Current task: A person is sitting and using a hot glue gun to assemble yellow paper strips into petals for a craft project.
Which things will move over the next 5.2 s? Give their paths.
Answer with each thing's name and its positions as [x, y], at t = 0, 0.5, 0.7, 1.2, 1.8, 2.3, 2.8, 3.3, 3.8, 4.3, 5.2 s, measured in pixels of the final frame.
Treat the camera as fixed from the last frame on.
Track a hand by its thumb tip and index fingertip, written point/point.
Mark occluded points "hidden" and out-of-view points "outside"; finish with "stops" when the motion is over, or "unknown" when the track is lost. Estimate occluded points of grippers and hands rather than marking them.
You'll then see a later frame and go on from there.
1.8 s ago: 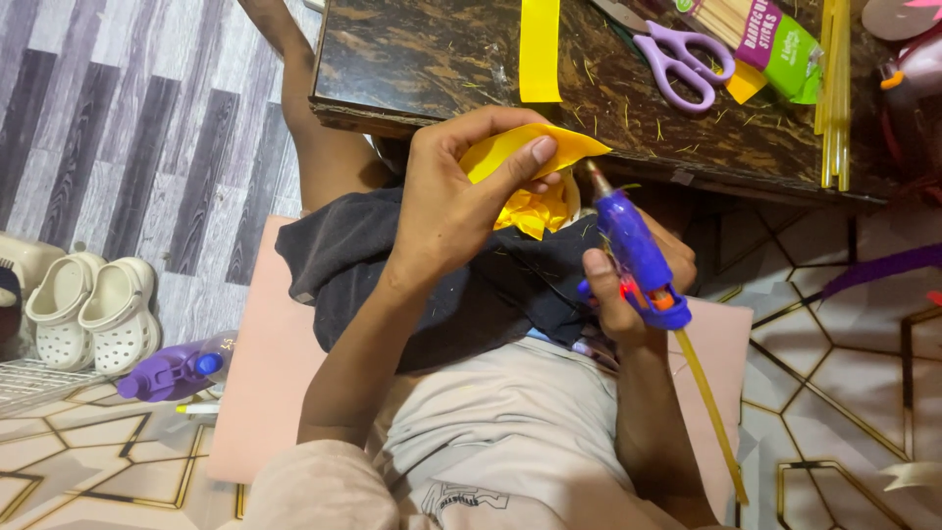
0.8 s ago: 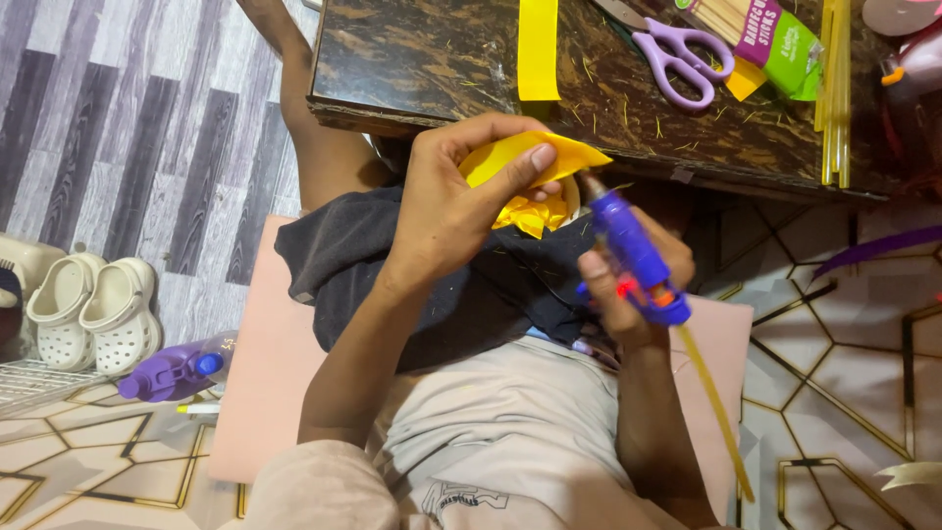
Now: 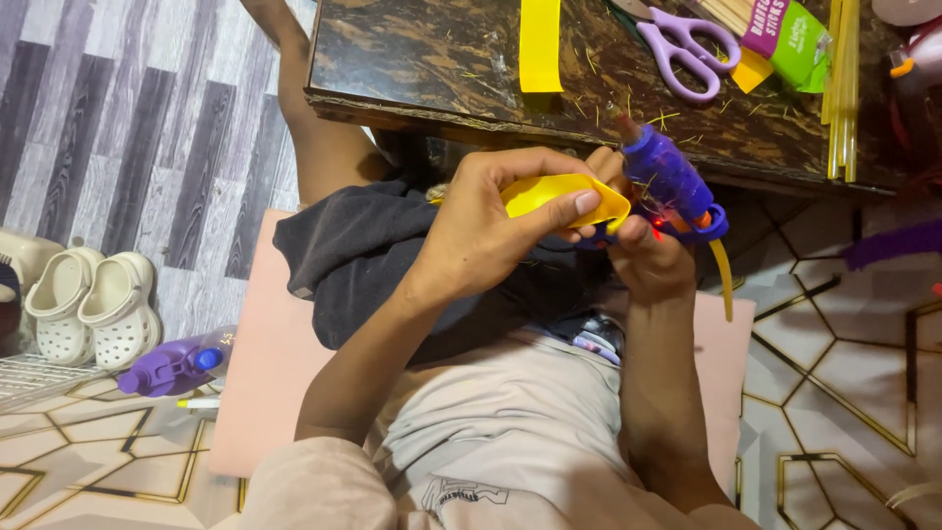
blue-purple hot glue gun: [670, 183] [683, 178] [683, 181] [667, 188] [671, 203] [699, 203] [748, 197] [621, 249] [622, 248] [623, 249] [754, 174]
yellow strip petal: [562, 197] [571, 200] [569, 202] [563, 204] [557, 206] [563, 198] [581, 151] [578, 114] [580, 116] [580, 117] [604, 151]
left hand: [597, 196]/[602, 188] [596, 201]/[599, 189] [596, 204]/[602, 196] [598, 207]/[603, 200] [595, 212]/[595, 196] [589, 210]/[597, 171] [525, 149]/[531, 138] [531, 127]/[536, 119] [537, 135]/[542, 126] [535, 136]/[540, 124] [547, 156]/[558, 145]
right hand: [633, 223]/[601, 208] [664, 212]/[622, 208] [655, 218]/[625, 217] [625, 223]/[599, 222] [610, 215]/[602, 205] [623, 209]/[633, 208] [676, 206]/[661, 187] [577, 246]/[604, 270] [575, 242]/[607, 270] [577, 242]/[609, 271] [690, 189]/[686, 143]

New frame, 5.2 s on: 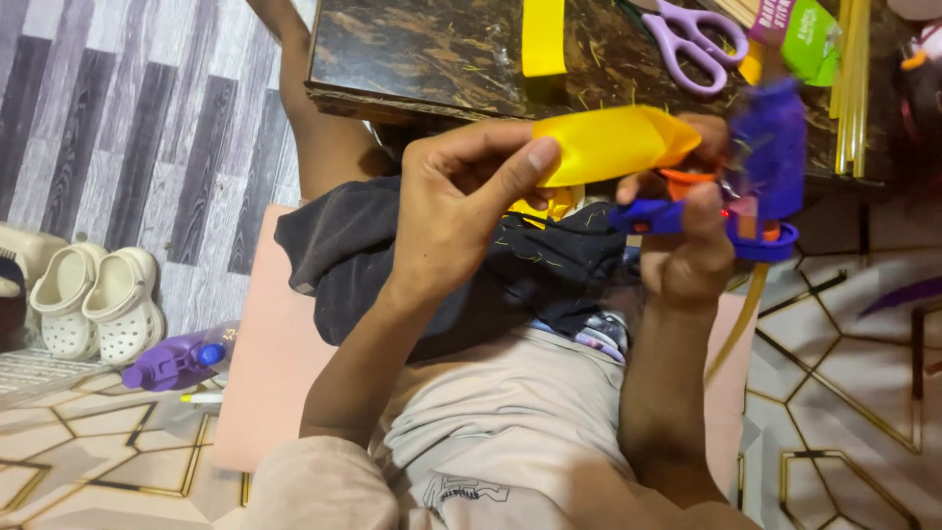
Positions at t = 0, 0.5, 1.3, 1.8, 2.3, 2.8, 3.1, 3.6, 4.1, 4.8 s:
blue-purple hot glue gun: [762, 169] [733, 169] [743, 188] [749, 176] [658, 263] [627, 265] [627, 263] [627, 263] [677, 234] [770, 195]
yellow strip petal: [609, 144] [616, 164] [621, 188] [629, 181] [592, 107] [606, 118] [608, 118] [606, 119] [594, 113] [638, 150]
left hand: [551, 150]/[563, 139] [566, 185]/[578, 168] [594, 209]/[590, 208] [593, 209]/[605, 196] [556, 139]/[560, 113] [570, 152]/[571, 127] [571, 152]/[573, 131] [569, 153]/[575, 130] [573, 160]/[577, 135] [616, 199]/[621, 173]
right hand: [696, 184]/[693, 137] [653, 175]/[652, 153] [657, 200]/[657, 184] [668, 189]/[666, 176] [606, 243]/[620, 251] [584, 248]/[607, 271] [585, 246]/[607, 273] [585, 247]/[609, 272] [611, 213]/[634, 231] [635, 203]/[687, 210]

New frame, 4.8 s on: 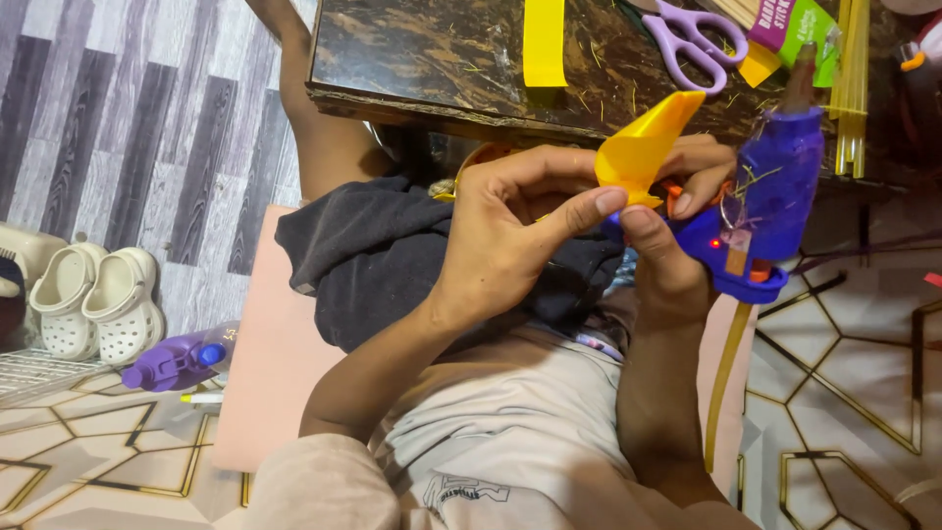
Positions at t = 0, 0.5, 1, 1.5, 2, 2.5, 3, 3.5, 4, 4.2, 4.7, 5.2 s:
blue-purple hot glue gun: [771, 194] [786, 176] [781, 178] [841, 209] [836, 270] [780, 263] [796, 249] [800, 204] [672, 247] [641, 245] stops
yellow strip petal: [639, 150] [666, 170] [649, 160] [563, 159] hidden hidden hidden hidden hidden hidden hidden hidden
yellow strip: hidden hidden hidden hidden hidden hidden hidden [669, 183] [615, 112] [622, 122] stops
left hand: [618, 199]/[622, 173] [626, 213]/[630, 185] [619, 208]/[620, 169] [540, 182]/[548, 164] [523, 180]/[509, 195] [773, 47]/[773, 36] [777, 44]/[755, 38] [628, 164]/[634, 177] [607, 104]/[617, 90] [612, 108]/[622, 97] [614, 119]/[626, 106] [614, 120]/[625, 110]
right hand: [636, 203]/[688, 209] [650, 214]/[702, 204] [643, 195]/[701, 203] [779, 207]/[756, 203] [789, 269]/[752, 276] [692, 266]/[716, 268] [715, 251]/[732, 254] [711, 194]/[740, 218] [629, 238]/[628, 233] [608, 230]/[616, 254] [608, 228]/[618, 255] [606, 230]/[622, 266]

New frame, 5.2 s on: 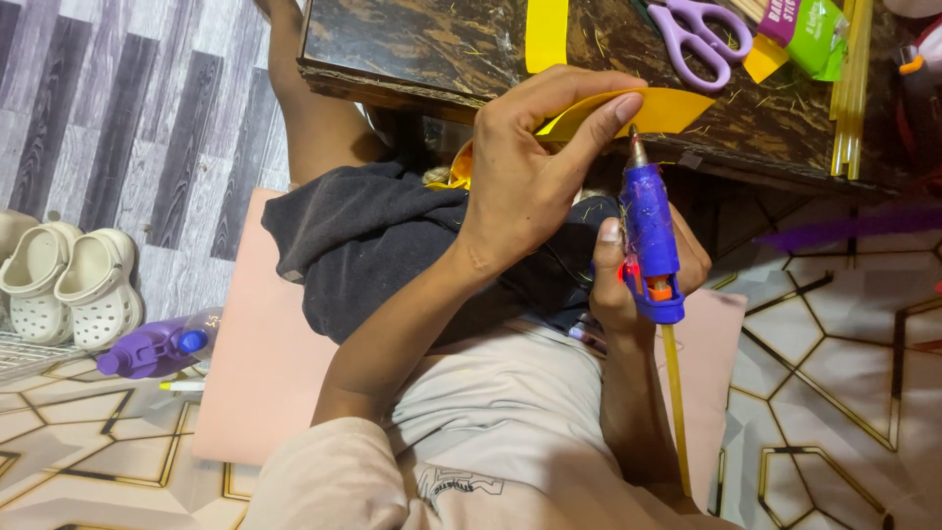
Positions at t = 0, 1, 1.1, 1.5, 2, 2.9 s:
blue-purple hot glue gun: [649, 233] [697, 132] [703, 131] [718, 147] [707, 150] [723, 159]
yellow strip: [636, 110] [586, 147] [582, 146] [591, 154] [600, 172] [577, 153]
left hand: [631, 101]/[641, 91] [618, 140]/[629, 131] [616, 140]/[627, 133] [604, 140]/[614, 139] [616, 165]/[624, 157] [611, 170]/[620, 122]
right hand: [613, 218]/[627, 256] [644, 168]/[640, 138] [643, 165]/[643, 141] [645, 186]/[642, 157] [629, 189]/[636, 165] [636, 175]/[642, 172]

